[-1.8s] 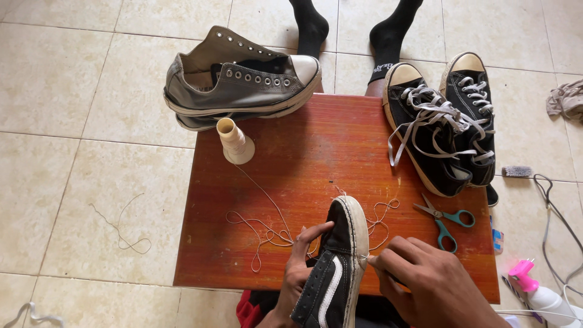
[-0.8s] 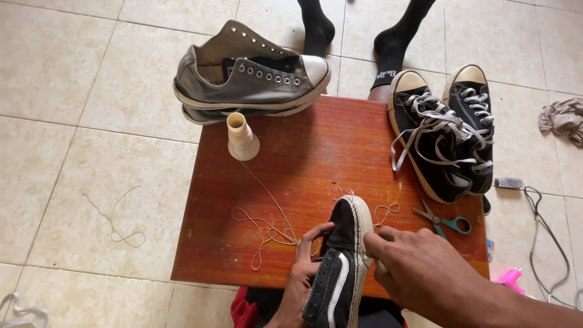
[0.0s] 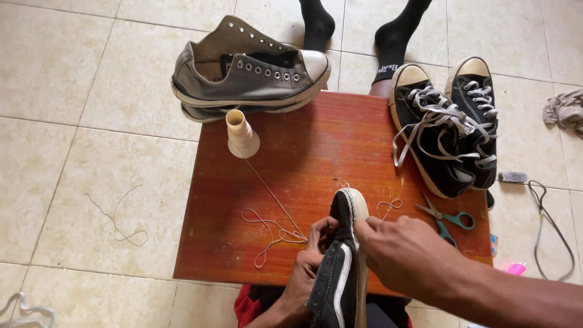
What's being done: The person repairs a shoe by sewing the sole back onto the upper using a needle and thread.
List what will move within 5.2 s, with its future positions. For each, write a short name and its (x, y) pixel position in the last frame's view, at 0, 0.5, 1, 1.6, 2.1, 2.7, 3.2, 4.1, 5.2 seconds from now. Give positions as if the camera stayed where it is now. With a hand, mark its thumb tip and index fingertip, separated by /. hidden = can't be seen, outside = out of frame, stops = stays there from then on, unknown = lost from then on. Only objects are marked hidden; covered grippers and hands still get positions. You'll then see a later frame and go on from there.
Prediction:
black sneaker with white side stripe: (342, 262) (351, 265) (350, 261) (351, 267) (351, 264) (372, 273) (342, 268) (332, 261) (328, 259)
black-handled sewing awl: hidden hidden (401, 259) (389, 273) (390, 275) (386, 279) (385, 275) (385, 276) (378, 276)
white sewing thread: (281, 232) (281, 232) (281, 232) (281, 232) (290, 234) (321, 243) (300, 238) (291, 236) (294, 232)
left hand: (352, 269)/(326, 287) (362, 265)/(340, 286) (347, 254)/(353, 254) (339, 257)/(334, 264) (341, 276)/(340, 282) outside (330, 304)/(324, 306) (338, 291)/(330, 294) (342, 266)/(332, 269)
right hand: (368, 247)/(375, 247) (368, 247)/(372, 239) (388, 258)/(400, 263) (375, 270)/(379, 269) (375, 270)/(379, 270) (371, 276)/(373, 275) (366, 270)/(370, 270) (366, 269)/(369, 269) (361, 273)/(366, 273)

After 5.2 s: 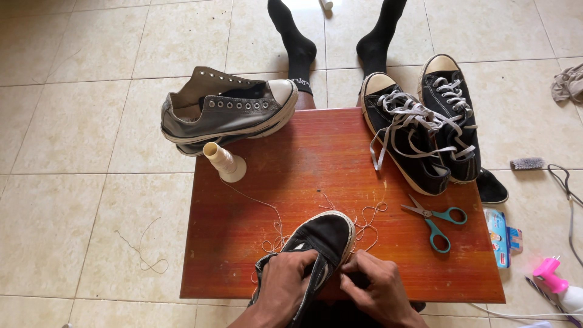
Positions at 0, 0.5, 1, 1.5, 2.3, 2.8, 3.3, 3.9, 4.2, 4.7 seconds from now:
black sneaker with white side stripe: (310, 264) (306, 264) (302, 258) (300, 258) (299, 252) (297, 253) (301, 253) (304, 258) stops
black-handled sewing awl: (358, 277) (356, 274) hidden hidden (356, 271) (351, 259) (352, 258) (375, 266) (371, 267) (367, 267)
white sewing thread: (276, 242) (274, 241) (271, 239) (270, 238) (269, 233) (267, 234) (269, 233) (348, 249) stops
left hand: (323, 270)/(314, 274) (311, 279)/(312, 266) (306, 265)/(304, 268) (313, 264)/(305, 272) (311, 254)/(301, 263) (310, 267)/(293, 276) (311, 253)/(301, 263) (317, 257)/(301, 268) (317, 255)/(300, 266) (310, 249)/(298, 258)
right hand: (342, 275)/(346, 274) (342, 273)/(347, 272) (334, 263)/(343, 258) (333, 256)/(358, 265) (328, 282)/(353, 275) (338, 253)/(337, 247) (340, 259)/(341, 252) (359, 263)/(358, 256) (353, 258)/(349, 248) (342, 266)/(348, 272)

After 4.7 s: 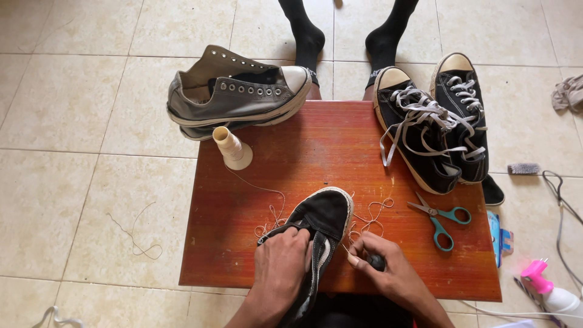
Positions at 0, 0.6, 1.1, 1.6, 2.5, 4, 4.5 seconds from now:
black sneaker with white side stripe: (310, 250) (308, 240) (311, 247) (307, 249) (297, 244) (294, 263) (294, 263)
black-handled sewing awl: (373, 261) (391, 247) (419, 259) (414, 249) (392, 252) (390, 232) (482, 264)
white sewing thread: (353, 239) (356, 238) (365, 245) (362, 241) (353, 235) (371, 201) (392, 199)
left hand: (315, 240)/(302, 249) (308, 241)/(301, 246) (315, 237)/(302, 246) (310, 233)/(288, 246) (300, 232)/(280, 247) (393, 199)/(398, 196) (361, 168)/(362, 158)
right hand: (349, 259)/(354, 265) (371, 239)/(368, 249) (392, 257)/(398, 264) (389, 256)/(392, 256) (366, 245)/(371, 252) (358, 225)/(356, 221) (483, 249)/(473, 258)

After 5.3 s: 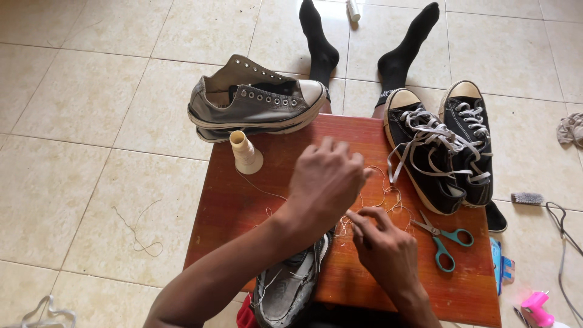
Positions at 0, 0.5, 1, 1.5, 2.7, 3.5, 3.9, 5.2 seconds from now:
black sneaker with white side stripe: (297, 269) (306, 250) (305, 252) (309, 251) (308, 249) (306, 250) (308, 249) (312, 252)
black-handled sewing awl: (363, 235) (363, 232) (379, 250) (376, 250) (372, 246) (377, 247) (379, 248) (391, 258)
white sewing thread: (364, 208) (350, 221) (351, 236) (352, 236) (350, 233) (349, 236) (351, 236) (353, 246)
left hand: (374, 173)/(351, 168) (299, 233)/(299, 241) (307, 230)/(306, 238) (308, 236)/(307, 239) (300, 224)/(268, 249) (306, 230)/(305, 240) (310, 233)/(308, 237) (331, 249)/(302, 258)
right hand: (355, 227)/(347, 213) (354, 231)/(355, 228) (357, 245)/(363, 249) (361, 246)/(369, 252) (359, 240)/(368, 247) (361, 241)/(367, 248) (363, 242)/(371, 250) (375, 246)/(372, 252)

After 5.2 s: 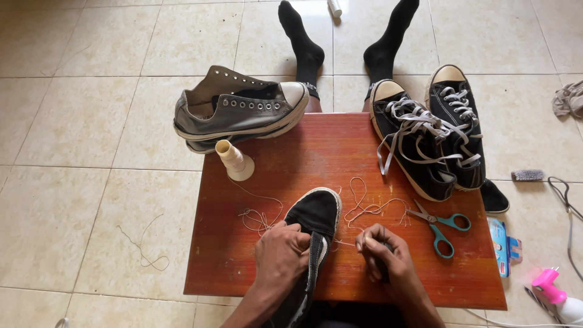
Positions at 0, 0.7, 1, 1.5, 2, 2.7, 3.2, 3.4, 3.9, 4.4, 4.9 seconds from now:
black sneaker with white side stripe: (308, 252) (313, 256) (298, 258) (284, 256) (287, 258) stops
black-handled sewing awl: (384, 251) (390, 248) (393, 257) (375, 252) (368, 251) (378, 247) (345, 257) (345, 258) (346, 260) stops
white sewing thread: (344, 242) (361, 243) (354, 242) (321, 236) (307, 239) (325, 245) (335, 206) stops
left hand: (326, 248)/(297, 259) (315, 252)/(286, 264) (293, 242)/(302, 239) (289, 238)/(276, 245) (294, 244)/(272, 249) (295, 244)/(278, 251) (294, 241)/(275, 246) (293, 241)/(274, 245) (298, 242)/(277, 248) stops
right hand: (367, 240)/(366, 246) (374, 235)/(372, 247) (375, 248)/(376, 256) (357, 241)/(358, 248) (354, 242)/(353, 250) (360, 234)/(357, 236) (332, 254)/(326, 234) (331, 255)/(323, 236) (334, 257)/(325, 238) stops

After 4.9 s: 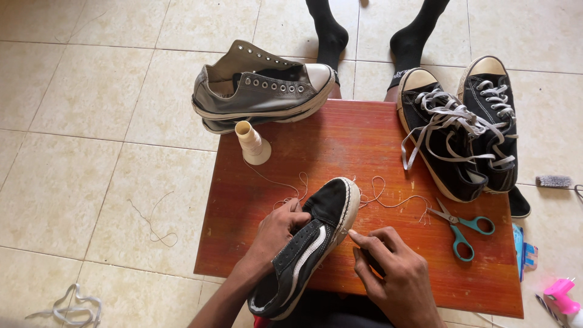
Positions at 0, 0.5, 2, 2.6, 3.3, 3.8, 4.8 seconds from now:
black sneaker with white side stripe: (306, 248) (326, 252) (331, 252) (329, 252) (321, 245) (316, 244) (326, 243)
black-handled sewing awl: (370, 258) (383, 259) (368, 247) (378, 241) (370, 233) (372, 239) (374, 239)
white sewing thread: (370, 201) (370, 201) (370, 201) (370, 201) (370, 201) (276, 203) (287, 203)
left hand: (315, 231)/(296, 237) (335, 244)/(316, 247) (349, 260)/(339, 258) (349, 256)/(340, 256) (344, 244)/(337, 243) (295, 264)/(289, 272) (337, 249)/(339, 232)
right hand: (357, 251)/(350, 233) (372, 253)/(366, 242) (360, 247)/(372, 250) (365, 238)/(368, 243) (358, 232)/(363, 232) (364, 238)/(362, 233) (362, 237)/(365, 235)

